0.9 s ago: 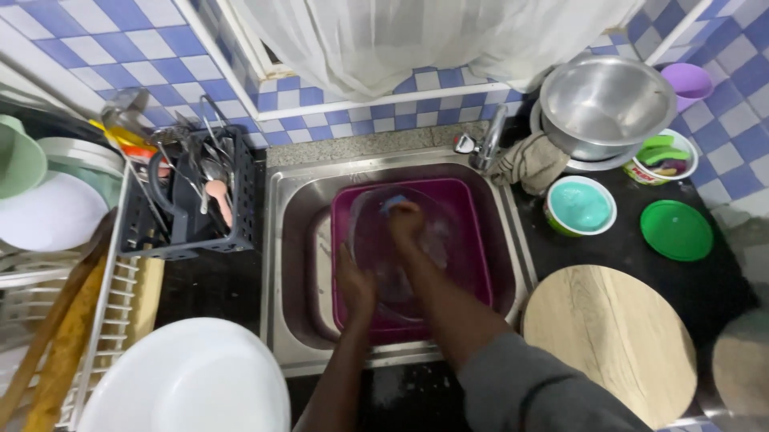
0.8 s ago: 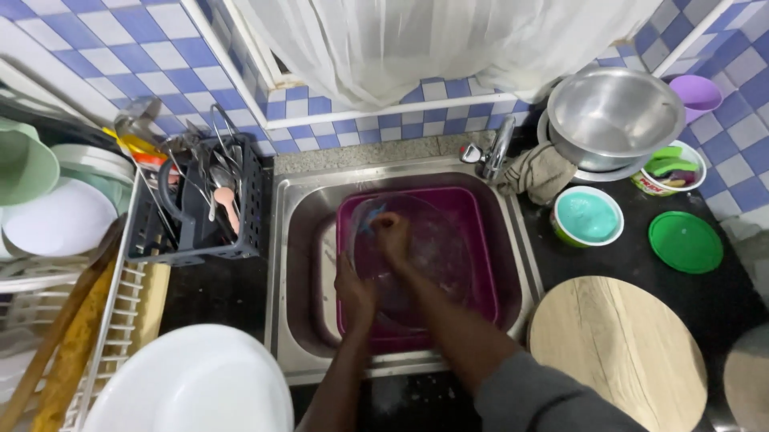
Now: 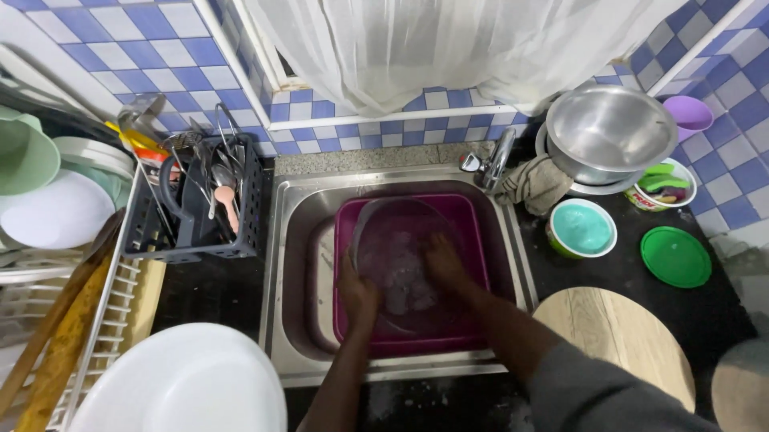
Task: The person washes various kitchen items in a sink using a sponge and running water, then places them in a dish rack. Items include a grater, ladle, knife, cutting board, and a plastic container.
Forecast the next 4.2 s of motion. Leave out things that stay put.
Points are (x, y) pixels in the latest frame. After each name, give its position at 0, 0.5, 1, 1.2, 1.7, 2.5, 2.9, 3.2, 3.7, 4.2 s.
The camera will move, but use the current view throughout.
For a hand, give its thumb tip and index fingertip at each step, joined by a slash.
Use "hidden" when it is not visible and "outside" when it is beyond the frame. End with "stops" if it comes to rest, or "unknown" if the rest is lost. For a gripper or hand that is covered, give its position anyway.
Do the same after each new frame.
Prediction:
clear plastic bowl: (408, 264) (410, 257) (412, 263) (420, 260) (417, 247) (397, 273) (406, 252) (418, 279) (378, 248) (422, 282)
blue sponge: (378, 226) (384, 226) (415, 239) (432, 245) (494, 270) (440, 241) (397, 326) (450, 212) (455, 293) hidden
left hand: (367, 268)/(349, 247) (367, 253)/(351, 243) (359, 246)/(346, 237) (356, 236)/(350, 235) (348, 265)/(365, 262) (328, 263)/(340, 261) (360, 249)/(373, 254) (380, 256)/(372, 252) (324, 257)/(339, 264) (385, 269)/(398, 287)
right hand: (422, 258)/(420, 247) (382, 235)/(377, 225) (370, 306)/(363, 285) (371, 314)/(377, 282) (492, 207)/(473, 225) (434, 236)/(423, 204) (400, 305)/(384, 258) (444, 190)/(423, 172) (429, 279)/(455, 243) (467, 213)/(461, 204)

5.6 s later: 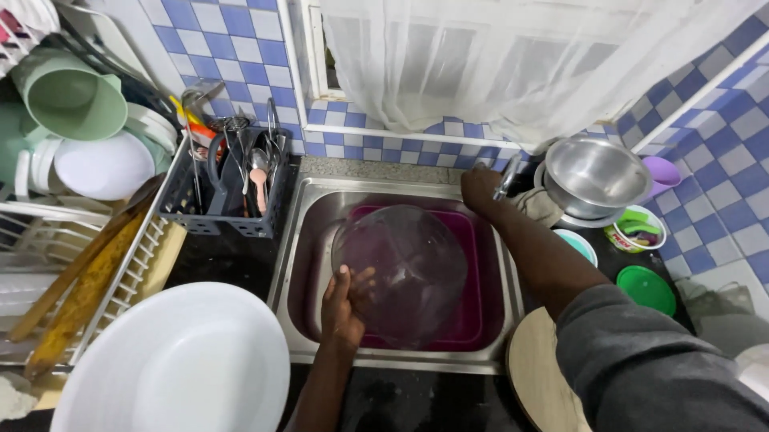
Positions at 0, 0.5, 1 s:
clear plastic bowl: (400, 274) (412, 263) (428, 251)
left hand: (342, 267)/(352, 272) (350, 259)/(361, 265) (364, 249)/(383, 269)
right hand: (470, 188)/(473, 189) (464, 191)/(464, 190) (474, 208)/(453, 208)

